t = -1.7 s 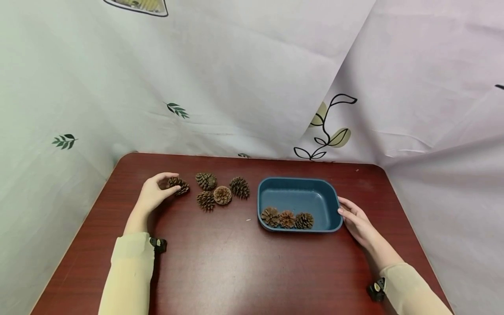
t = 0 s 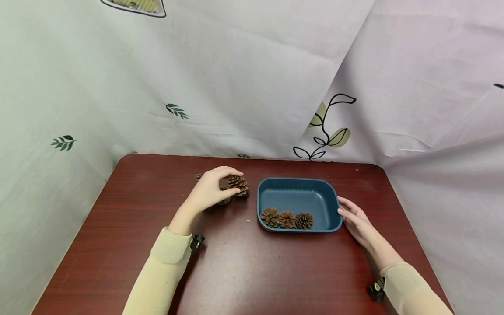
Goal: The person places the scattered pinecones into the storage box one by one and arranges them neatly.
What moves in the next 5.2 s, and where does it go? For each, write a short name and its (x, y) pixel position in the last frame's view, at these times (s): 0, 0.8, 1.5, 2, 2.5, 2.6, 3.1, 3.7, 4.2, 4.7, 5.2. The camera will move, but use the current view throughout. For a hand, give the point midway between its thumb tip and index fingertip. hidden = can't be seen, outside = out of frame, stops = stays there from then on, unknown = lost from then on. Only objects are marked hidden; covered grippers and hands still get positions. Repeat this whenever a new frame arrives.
brown pinecone: (237, 183) (277, 190) (306, 201) (320, 206) (323, 211) (323, 211) (323, 215) (322, 218) stops
left hand: (237, 184) (280, 191) (311, 204) (326, 209) (329, 216) (329, 216) (330, 221) (328, 223) (327, 223) (328, 222) (329, 219)

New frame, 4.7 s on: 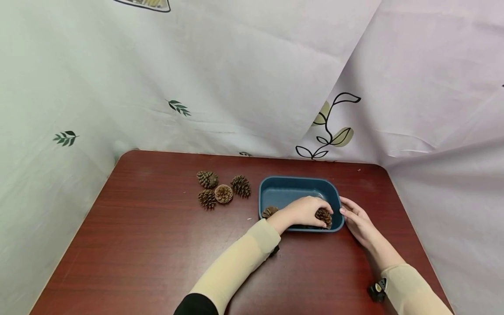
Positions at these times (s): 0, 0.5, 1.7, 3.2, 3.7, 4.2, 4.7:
left hand: (330, 222) (331, 219) (302, 197) (216, 185) (206, 191) (202, 193) (205, 198)

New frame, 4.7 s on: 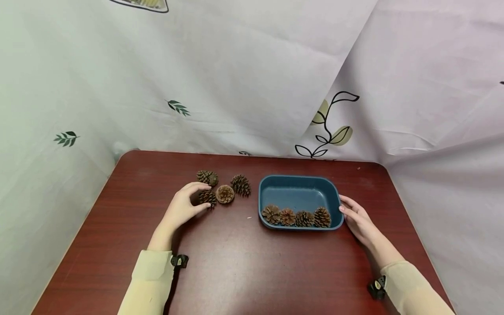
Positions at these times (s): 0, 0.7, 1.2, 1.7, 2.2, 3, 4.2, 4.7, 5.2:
brown pinecone: (207, 198) (207, 199) (206, 197) (207, 197) (209, 195) (221, 192) (265, 185) (277, 191) (277, 194)
left hand: (205, 197) (207, 200) (205, 198) (205, 196) (207, 193) (219, 189) (266, 185) (280, 191) (281, 195)

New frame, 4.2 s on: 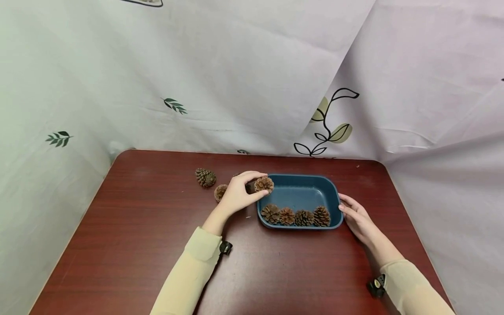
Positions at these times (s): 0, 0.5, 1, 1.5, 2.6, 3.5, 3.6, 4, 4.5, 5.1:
brown pinecone: (264, 185) (277, 191) (276, 193) (275, 197) stops
left hand: (265, 184) (280, 190) (280, 194) (278, 198) (274, 196) (272, 195) (272, 195) (268, 190) (255, 178) (229, 167)

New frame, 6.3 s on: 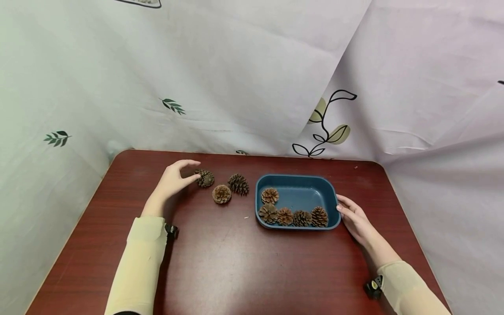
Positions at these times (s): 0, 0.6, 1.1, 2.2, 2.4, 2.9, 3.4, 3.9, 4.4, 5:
brown pinecone: (205, 179) (205, 179) (205, 179) (204, 179) (204, 179) (204, 180) (204, 180) (204, 178) (208, 174) (220, 171)
left hand: (193, 170) (190, 171) (192, 172) (194, 176) (195, 176) (195, 177) (194, 177) (195, 174) (198, 170) (212, 168)

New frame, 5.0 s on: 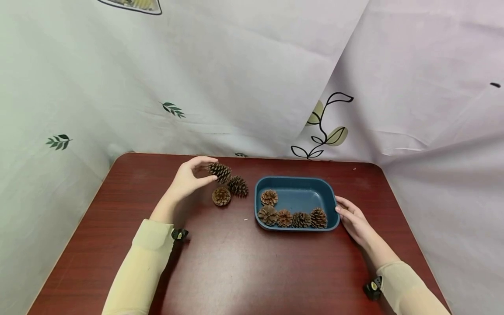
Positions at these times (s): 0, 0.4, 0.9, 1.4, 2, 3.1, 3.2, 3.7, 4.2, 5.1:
brown pinecone: (220, 172) (232, 175) (248, 183) (266, 188) (281, 191) (286, 199) (286, 199) (284, 199) stops
left hand: (211, 170) (225, 173) (243, 180) (262, 186) (280, 189) (289, 199) (289, 200) (287, 199) (287, 198) (284, 195)

